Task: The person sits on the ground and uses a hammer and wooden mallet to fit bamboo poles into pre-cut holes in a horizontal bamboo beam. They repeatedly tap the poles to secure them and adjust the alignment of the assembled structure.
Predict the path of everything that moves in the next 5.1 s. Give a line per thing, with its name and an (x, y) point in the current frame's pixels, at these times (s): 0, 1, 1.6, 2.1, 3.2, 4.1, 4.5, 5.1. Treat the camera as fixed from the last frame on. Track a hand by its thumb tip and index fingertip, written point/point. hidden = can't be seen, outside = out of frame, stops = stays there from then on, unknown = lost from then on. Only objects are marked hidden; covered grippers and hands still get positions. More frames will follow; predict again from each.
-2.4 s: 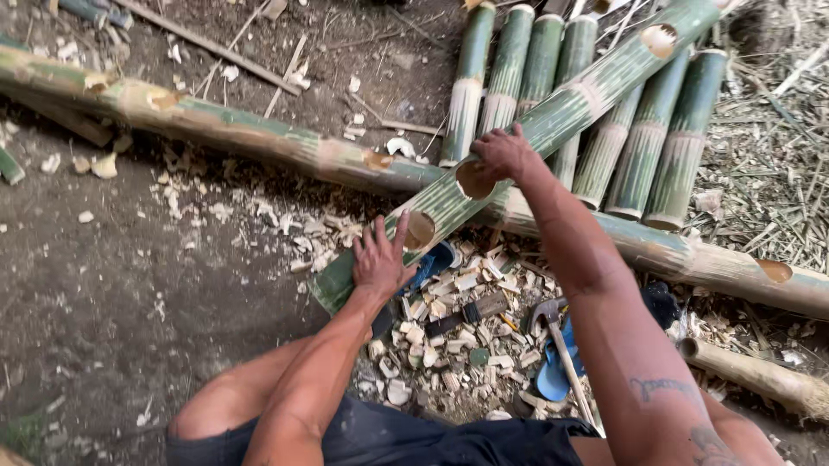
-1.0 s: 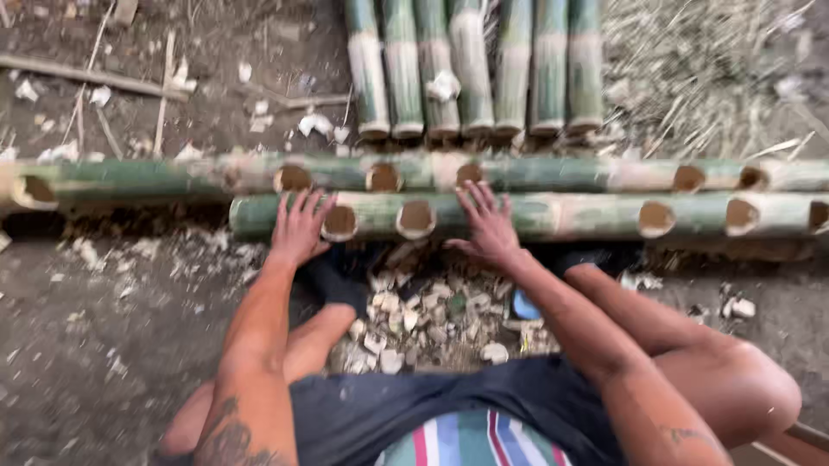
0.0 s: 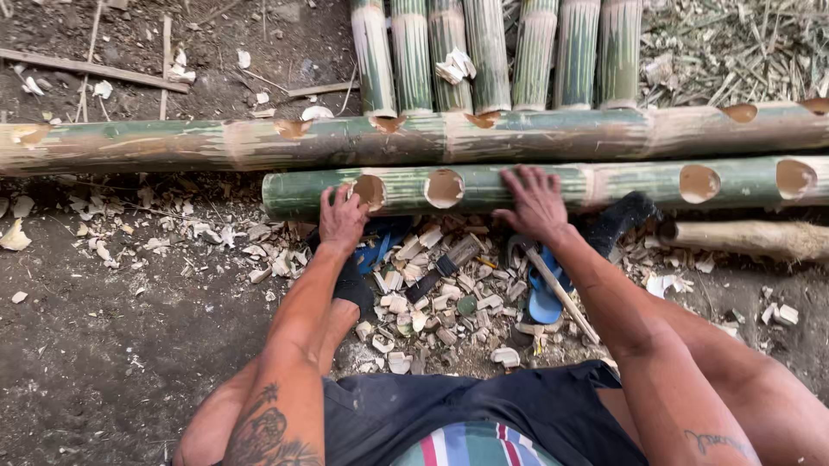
thick tan wooden club mallet: (751, 238) (751, 238) (751, 238) (729, 262) (560, 141) (491, 179) (385, 195) (422, 185)
short green bamboo pole: (373, 58) (455, 58) (771, 174) (709, 181) (322, 175) (324, 178) (315, 210) (307, 195)
left hand: (363, 213)/(364, 209) (464, 132)/(444, 113) (696, 253)/(673, 190) (663, 250)/(636, 182) (370, 141)/(274, 93) (375, 167)/(284, 119) (365, 182)/(290, 126) (359, 175)/(280, 131)
right hand: (502, 210)/(507, 171) (514, 150)/(496, 151) (659, 243)/(661, 268) (729, 263)/(700, 254) (526, 248)/(595, 165) (510, 327)/(553, 186) (449, 331)/(427, 210) (459, 308)/(457, 190)

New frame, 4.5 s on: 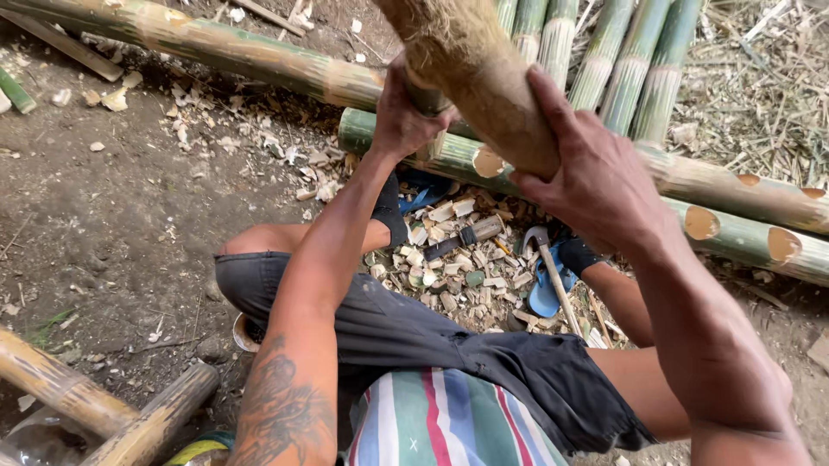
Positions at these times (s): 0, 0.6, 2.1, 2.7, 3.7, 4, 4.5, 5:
thick tan wooden club mallet: (492, 91) (515, 99) (525, 172) (563, 194) (598, 186) (690, 178) (647, 167) (606, 159)
short green bamboo pole: (505, 16) hidden (484, 54) (512, 99) (495, 97) (501, 106) (526, 126) (520, 134)
left hand: (457, 111)/(423, 50) (449, 111)/(415, 51) (498, 84)/(460, 75) (503, 121)/(521, 119) (496, 153)/(493, 81) (495, 163)/(498, 84) (533, 165)/(528, 72) (549, 150)/(548, 73)
right hand: (517, 189)/(539, 73) (525, 182)/(560, 68) (505, 215)/(552, 185) (551, 219)/(584, 194) (575, 237)/(625, 196) (659, 232)/(789, 163) (641, 240)/(741, 132) (608, 244)/(674, 140)

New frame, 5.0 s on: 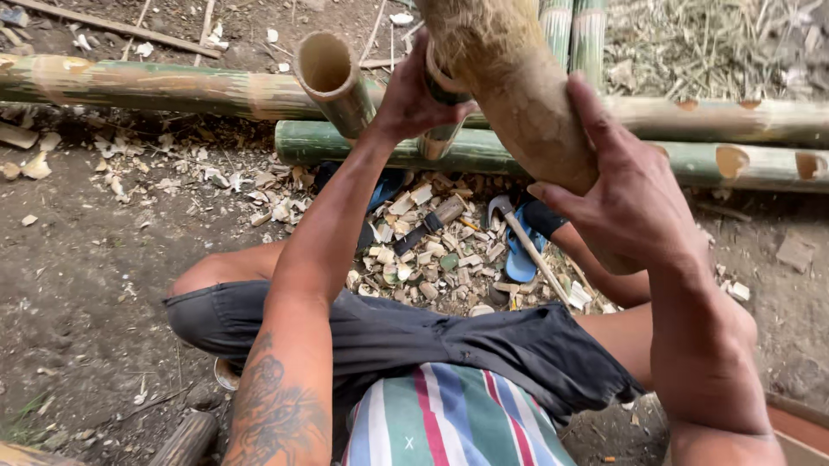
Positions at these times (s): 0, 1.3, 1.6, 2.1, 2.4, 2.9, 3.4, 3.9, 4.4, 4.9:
long green bamboo beam with round holes: (518, 153) (518, 153) (518, 153) (518, 153) (525, 146) (434, 131) (550, 141) stops
thick tan wooden club mallet: (531, 104) (611, 88) (552, 86) (512, 156) (496, 150) (484, 141) (497, 139) (494, 141) (553, 146) (598, 150)
short green bamboo pole: (444, 97) (471, 99) (474, 100) (456, 80) (407, 59) (189, 59) (213, 58) stops
short green bamboo pole: (447, 18) (447, 18) (447, 18) (447, 18) (447, 18) (447, 18) (447, 18) outside outside (616, 27)
left hand: (475, 107)/(452, 28) (449, 174)/(471, 84) (455, 172)/(468, 85) (477, 131)/(428, 92) (442, 122)/(397, 81) (238, 90)/(169, 101) (436, 126)/(426, 112) (457, 91)/(416, 62) (429, 34)/(452, 14) (525, 80)/(471, 27)
right hand: (543, 193)/(579, 73) (591, 173)/(658, 57) (596, 187)/(634, 72) (505, 204)/(538, 170) (490, 198)/(520, 168) (470, 193)/(510, 161) (478, 196)/(519, 165) (475, 198)/(513, 165) (521, 202)/(552, 182) (555, 209)/(590, 186)

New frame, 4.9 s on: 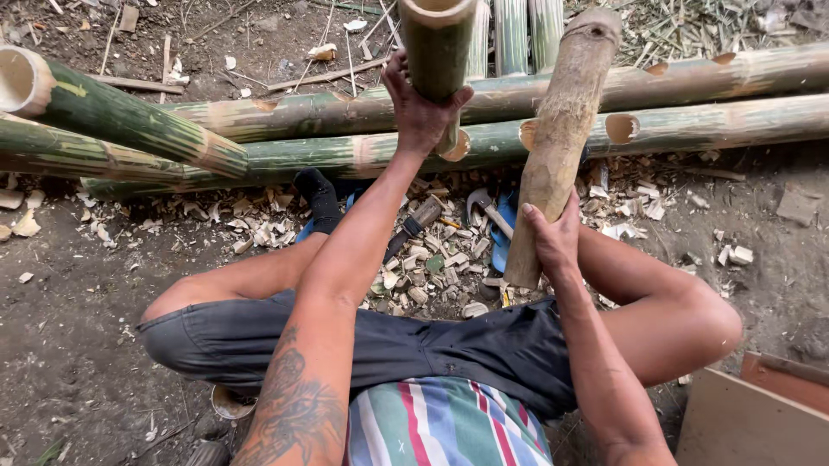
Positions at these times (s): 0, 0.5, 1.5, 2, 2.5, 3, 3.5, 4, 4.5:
long green bamboo beam with round holes: (486, 142) (486, 142) (486, 142) (486, 142) (486, 142) (486, 142) (433, 147) (457, 147) (457, 147)
thick tan wooden club mallet: (563, 140) (576, 142) (604, 102) (574, 102) (564, 74) (550, 99) (542, 114) (468, 119) (490, 130)
short green bamboo pole: (438, 62) (480, 64) (470, 87) (471, 87) (475, 83) (467, 79) (380, 81) (281, 92) (281, 92)
short green bamboo pole: (478, 45) (478, 45) (478, 45) (478, 45) (478, 45) (478, 45) (478, 45) (478, 45) (416, 39)
left hand: (472, 81)/(404, 38) (510, 80)/(452, 34) (483, 115)/(465, 37) (485, 126)/(465, 49) (484, 132)/(466, 64) (508, 105)/(455, 40) (419, 114)/(370, 60) (418, 130)/(406, 106) (445, 84)/(399, 61)
right hand: (526, 207)/(563, 177) (537, 209)/(579, 174) (606, 169)/(671, 26) (566, 184)/(628, 43) (558, 171)/(608, 33) (551, 184)/(607, 66) (540, 190)/(598, 95) (479, 189)/(518, 132) (472, 193)/(515, 153)

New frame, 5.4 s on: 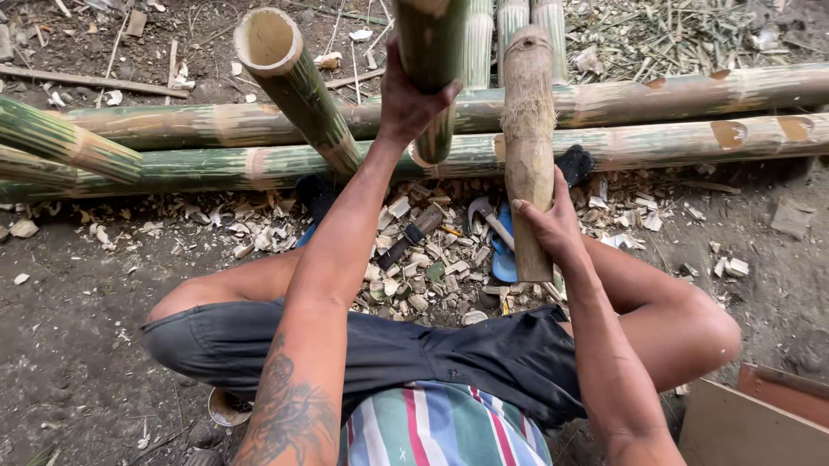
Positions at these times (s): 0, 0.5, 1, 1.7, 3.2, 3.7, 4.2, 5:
thick tan wooden club mallet: (528, 149) (585, 103) (541, 85) (559, 106) (512, 173) (573, 172) (625, 170) outside
short green bamboo pole: (433, 65) (421, 74) (430, 82) (451, 94) (427, 64) stops
short green bamboo pole: (478, 45) (478, 45) (478, 45) hidden (465, 51) (507, 45) (534, 61) (536, 69)
left hand: (458, 83)/(415, 23) (445, 95)/(404, 43) (461, 95)/(428, 35) (448, 116)/(459, 31) (470, 100)/(437, 76) (502, 98)/(499, 80) (548, 92)/(516, 27) (544, 98)/(532, 30)
right hand: (516, 203)/(551, 162) (558, 160)/(640, 79) (548, 144)/outside (571, 189)/(626, 61) (497, 223)/(533, 197) (559, 214)/(583, 192) (600, 230)/(629, 199) (798, 162)/outside

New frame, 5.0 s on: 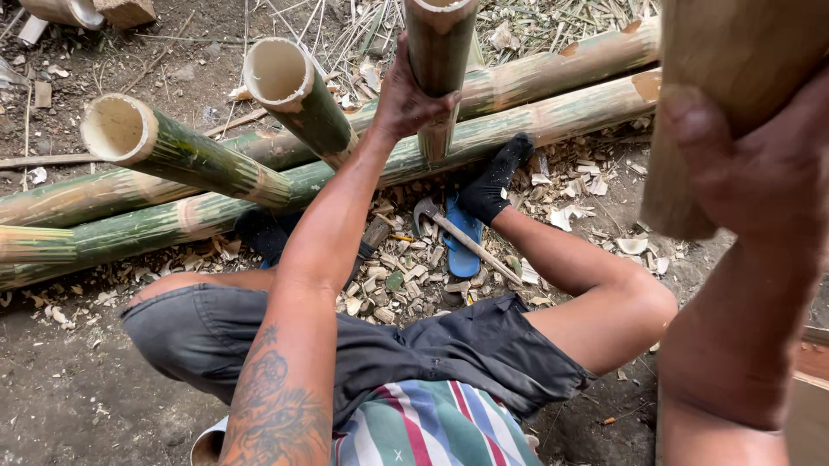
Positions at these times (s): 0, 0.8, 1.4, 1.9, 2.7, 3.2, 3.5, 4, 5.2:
thick tan wooden club mallet: (732, 71) (571, 86) (561, 58) (535, 71) (553, 121) (592, 16) (524, 80) (429, 109) (567, 72)
short green bamboo pole: (438, 71) (454, 77) (455, 80) (443, 75) (449, 68) (437, 60) (449, 74) (476, 44) (476, 44)
left hand: (459, 95)/(428, 32) (466, 101)/(451, 12) (463, 108)/(461, 13) (458, 101)/(453, 6) (457, 77)/outside (459, 62)/outside (449, 99)/(433, 37) (312, 114)/(288, 99) (440, 72)/(423, 53)
right hand: (679, 125)/(796, 26) (568, 149)/(620, 19) (561, 145)/(609, 1) (550, 147)/(594, 45) (557, 181)/(615, 77) (541, 115)/outside (502, 132)/(573, 5) (427, 164)/(466, 101) (563, 106)/(599, 76)

